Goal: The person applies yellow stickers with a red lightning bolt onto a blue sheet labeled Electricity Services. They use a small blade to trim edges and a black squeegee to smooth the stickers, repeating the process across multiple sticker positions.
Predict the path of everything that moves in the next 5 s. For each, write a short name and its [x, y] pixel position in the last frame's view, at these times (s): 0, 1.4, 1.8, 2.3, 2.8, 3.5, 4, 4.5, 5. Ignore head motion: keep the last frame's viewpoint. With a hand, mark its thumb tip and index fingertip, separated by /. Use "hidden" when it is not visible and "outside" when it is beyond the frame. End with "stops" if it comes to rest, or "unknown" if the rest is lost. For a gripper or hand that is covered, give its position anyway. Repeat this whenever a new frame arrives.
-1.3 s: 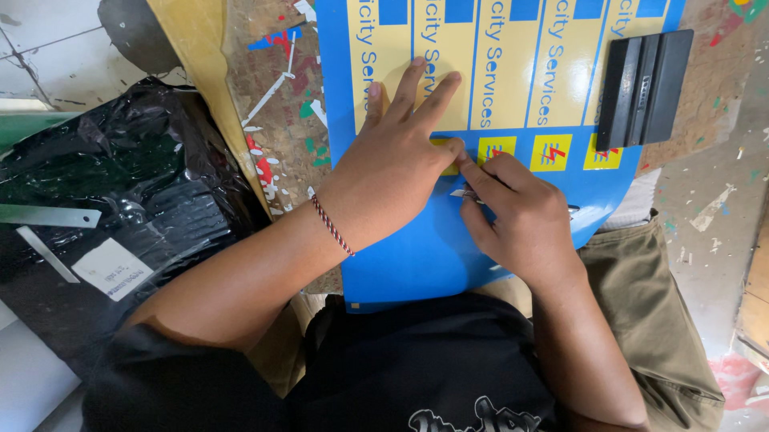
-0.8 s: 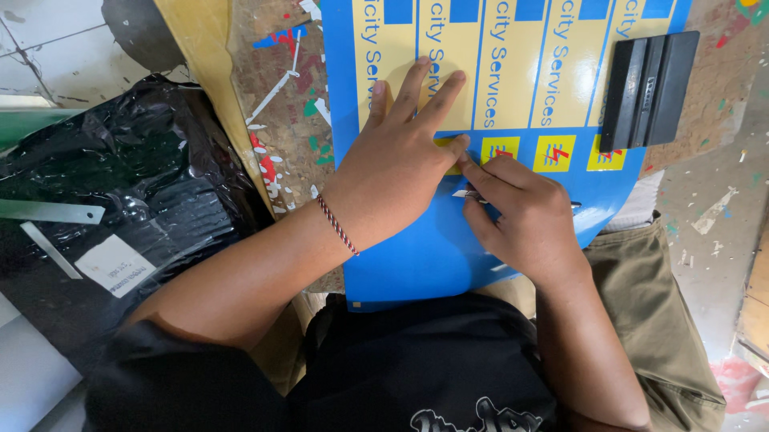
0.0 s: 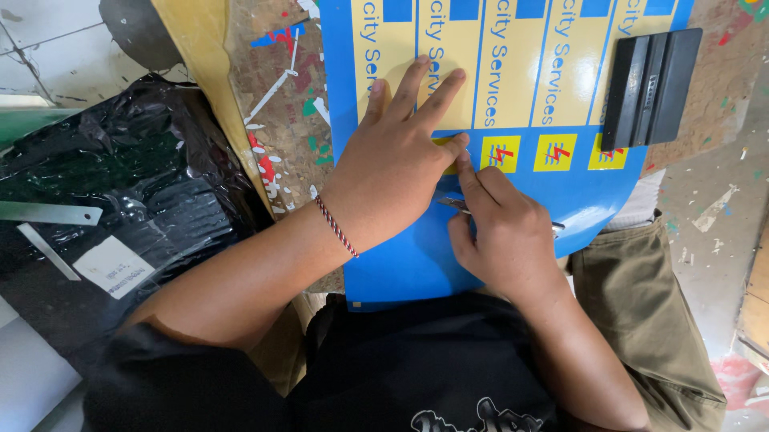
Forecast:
small metal craft knife: [469, 209] [484, 224] [534, 251] [522, 251] [519, 251] [450, 226] [503, 219] [514, 161] [514, 173]
left hand: [443, 164]/[459, 141] [442, 164]/[463, 140] [441, 162]/[459, 141] [445, 165]/[460, 142] [448, 164]/[459, 143] [440, 166]/[464, 134] [440, 171]/[440, 175] [449, 168]/[450, 163] [454, 165]/[454, 143]
right hand: [463, 213]/[459, 154] [470, 215]/[479, 149] [445, 218]/[461, 153] [431, 217]/[454, 158] [429, 215]/[450, 160] [438, 224]/[451, 162] [479, 227]/[472, 164] [467, 148]/[511, 168] [471, 173]/[508, 174]

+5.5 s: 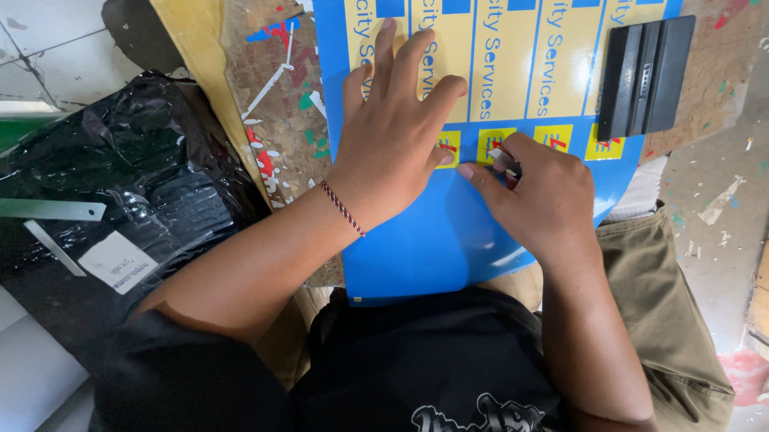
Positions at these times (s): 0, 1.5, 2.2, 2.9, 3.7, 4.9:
small metal craft knife: [512, 168] [507, 161] [505, 158] [506, 157] [504, 151] [506, 151]
left hand: [444, 153]/[459, 96] [416, 155]/[430, 37] [410, 157]/[430, 39] [421, 157]/[430, 38] [411, 156]/[431, 37] [409, 154]/[434, 39]
right hand: [463, 171]/[506, 170] [456, 151]/[506, 166] [449, 154]/[505, 170] [450, 156]/[503, 165] [447, 156]/[498, 151] [446, 156]/[502, 160]

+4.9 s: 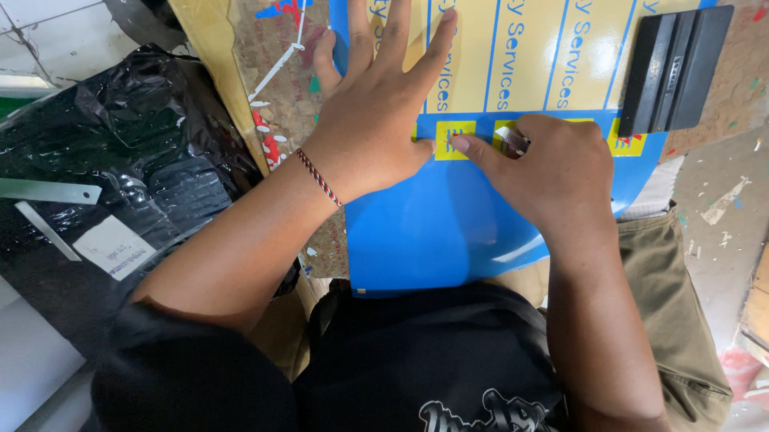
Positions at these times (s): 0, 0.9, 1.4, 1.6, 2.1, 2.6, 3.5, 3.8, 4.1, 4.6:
clear transfer tape piece: [454, 140] [454, 140] [454, 140] [454, 140] [454, 140] [454, 140] [454, 140] [431, 129] [438, 104] [438, 104]
left hand: [418, 144]/[451, 21] [414, 146]/[449, 23] [401, 137]/[448, 25] [392, 133]/[447, 25] [383, 126]/[448, 28] [376, 125]/[446, 29] [376, 127]/[445, 35] [405, 115]/[444, 38] [432, 109]/[428, 99] [429, 86]/[424, 89]
right hand: [456, 146]/[514, 152] [458, 145]/[516, 150] [458, 146]/[515, 150] [457, 147]/[515, 149] [456, 146]/[516, 153] [457, 145]/[516, 152] [460, 143]/[519, 158] [466, 138]/[522, 162] [469, 138]/[523, 162] [477, 128]/[521, 155]

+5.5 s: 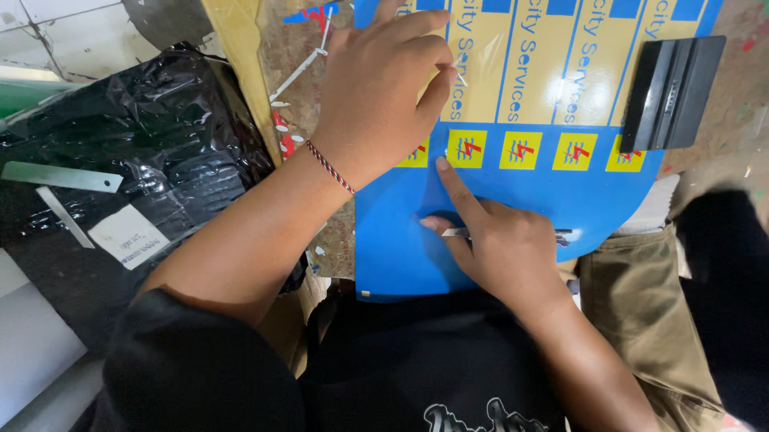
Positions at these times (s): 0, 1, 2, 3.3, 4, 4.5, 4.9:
small metal craft knife: [466, 233] [449, 214] [595, 228] [699, 226] [547, 243] [467, 234] [528, 228]
clear transfer tape piece: [458, 90] [461, 83] [532, 180] hidden hidden hidden hidden
left hand: [446, 75]/[439, 76] [447, 79]/[445, 73] [513, 168]/[516, 158] [462, 125]/[432, 121] [443, 169]/[432, 147] [446, 168]/[437, 137] [461, 111]/[443, 104]
right hand: [430, 223]/[443, 163] [414, 206]/[450, 129] [553, 186]/[566, 180] outside [522, 222]/[515, 183] [465, 231]/[455, 168] [502, 205]/[510, 179]

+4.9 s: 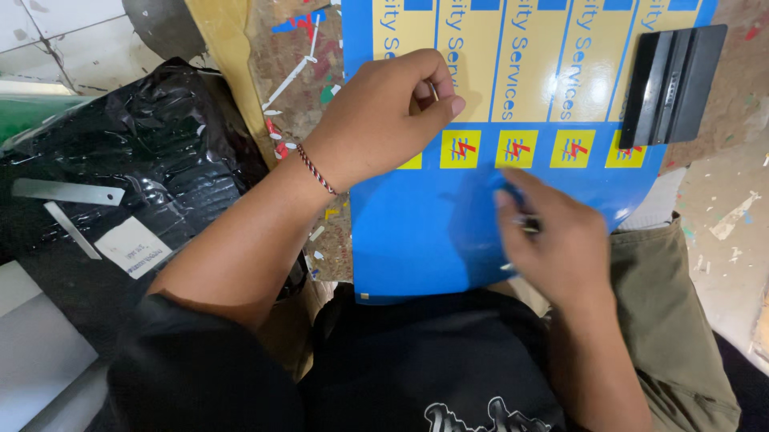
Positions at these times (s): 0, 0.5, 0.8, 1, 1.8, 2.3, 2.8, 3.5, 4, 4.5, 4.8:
small metal craft knife: [530, 224] [670, 196] [674, 199] [727, 163] [515, 187] [516, 198] [514, 202] [513, 203] [512, 203] [521, 198] [519, 196]
blue Electricity Services sheet: [508, 145] [507, 141] [505, 141] [533, 129] [547, 134] stops
left hand: [458, 109]/[440, 103] [435, 68]/[407, 77] [433, 77]/[411, 81] [444, 91]/[422, 94] [448, 136]/[443, 121] [448, 168]/[465, 159] [448, 169]/[463, 162] [446, 167]/[461, 162] [465, 178]/[459, 161] [459, 168]/[453, 162] [455, 161]/[455, 156]
right hand: [504, 202]/[511, 175] [625, 181]/[663, 187] [631, 184]/[666, 184] [683, 150]/[719, 159] [495, 180]/[500, 168] [496, 185]/[495, 173] [492, 187]/[491, 173] [492, 187]/[493, 177] [491, 187]/[492, 178] [494, 183]/[497, 173] [493, 183]/[498, 172]

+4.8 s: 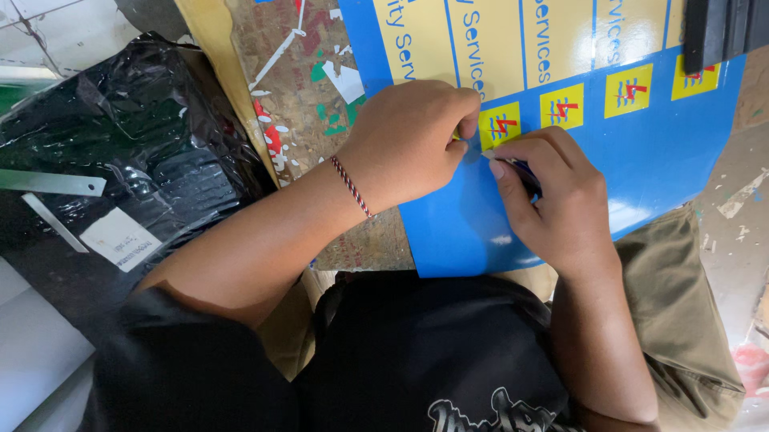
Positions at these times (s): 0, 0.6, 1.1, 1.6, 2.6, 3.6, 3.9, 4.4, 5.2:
small metal craft knife: [524, 176] [515, 194] [532, 180] [531, 174] [471, 204] stops
left hand: [456, 141]/[456, 136] [453, 143]/[459, 136] [451, 142]/[460, 131] [452, 140]/[457, 128] [463, 145]/[459, 117] [457, 134]/[446, 110] [452, 130]/[443, 108] [446, 130]/[441, 106] [430, 119]/[419, 96]
right hand: [496, 164]/[502, 151] [500, 191]/[491, 163] [496, 186]/[484, 159] [494, 182]/[483, 158] [475, 209]/[456, 162] [481, 210]/[456, 157] [477, 210]/[455, 155] [477, 205]/[452, 149] [478, 206]/[457, 140]

